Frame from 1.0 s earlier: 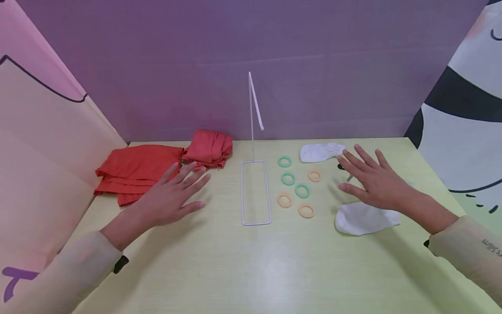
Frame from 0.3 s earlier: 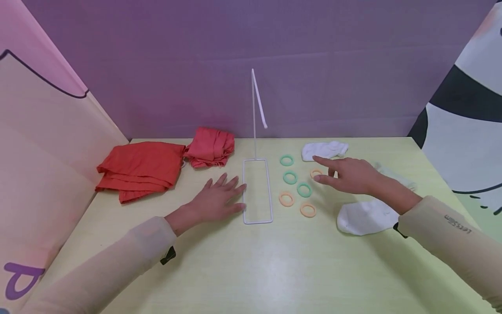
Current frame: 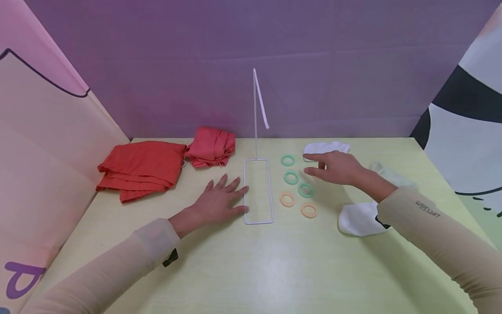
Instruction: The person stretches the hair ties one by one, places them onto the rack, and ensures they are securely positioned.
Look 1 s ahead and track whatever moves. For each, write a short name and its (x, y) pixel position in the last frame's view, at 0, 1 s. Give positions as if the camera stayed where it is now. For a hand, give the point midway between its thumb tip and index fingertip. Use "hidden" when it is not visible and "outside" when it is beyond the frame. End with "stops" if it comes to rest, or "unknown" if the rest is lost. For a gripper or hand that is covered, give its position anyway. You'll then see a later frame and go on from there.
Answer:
right hand: (296, 165) (279, 159)

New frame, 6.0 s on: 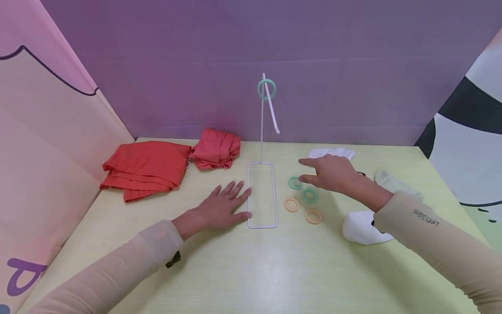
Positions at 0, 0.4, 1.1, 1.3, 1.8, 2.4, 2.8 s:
green hair tie: (295, 183) (295, 183) (295, 183) (295, 180) (291, 161) (281, 130) hidden
right hand: (291, 170) (288, 182) (286, 183) (286, 181) (283, 162) (276, 132) unknown

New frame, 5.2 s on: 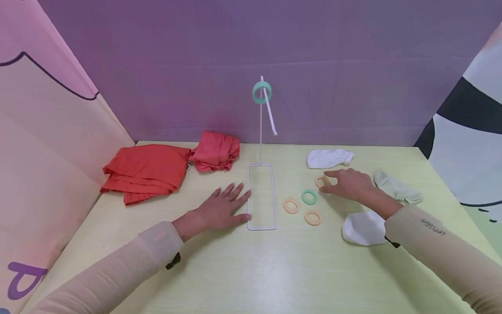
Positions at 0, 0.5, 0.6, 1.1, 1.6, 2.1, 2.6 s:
orange hair tie: (322, 183) (321, 182) (321, 182) (320, 177) (303, 153) (281, 141) (273, 118)
right hand: (313, 181) (311, 181) (311, 181) (311, 176) (294, 153) (274, 142) (269, 117)

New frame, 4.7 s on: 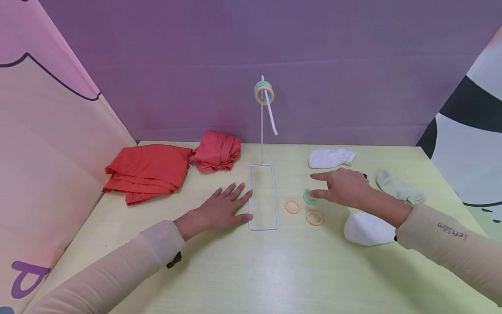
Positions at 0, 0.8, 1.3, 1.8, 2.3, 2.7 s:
green hair tie: (311, 197) (310, 197) (306, 182) (299, 156) (277, 134) (270, 112)
right hand: (302, 185) (301, 196) (298, 182) (292, 156) (273, 135) (266, 112)

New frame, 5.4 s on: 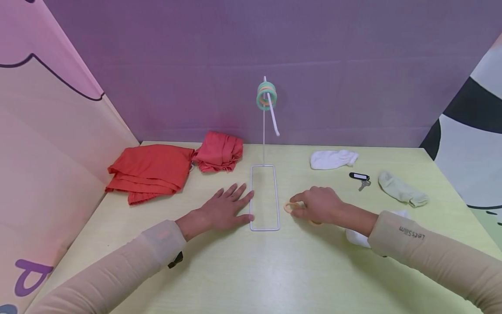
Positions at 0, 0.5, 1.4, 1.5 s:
orange hair tie: (293, 208) (288, 180) (276, 122) (273, 116)
right hand: (281, 205) (280, 180) (271, 122) (269, 117)

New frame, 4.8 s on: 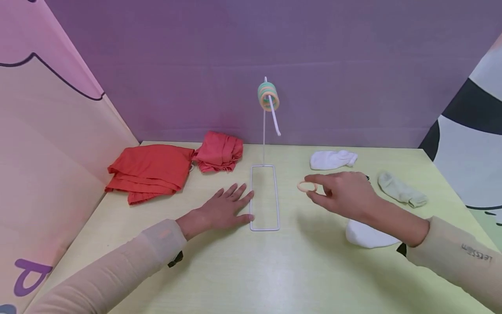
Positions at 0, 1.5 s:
orange hair tie: (307, 187) (271, 105)
right hand: (298, 188) (269, 107)

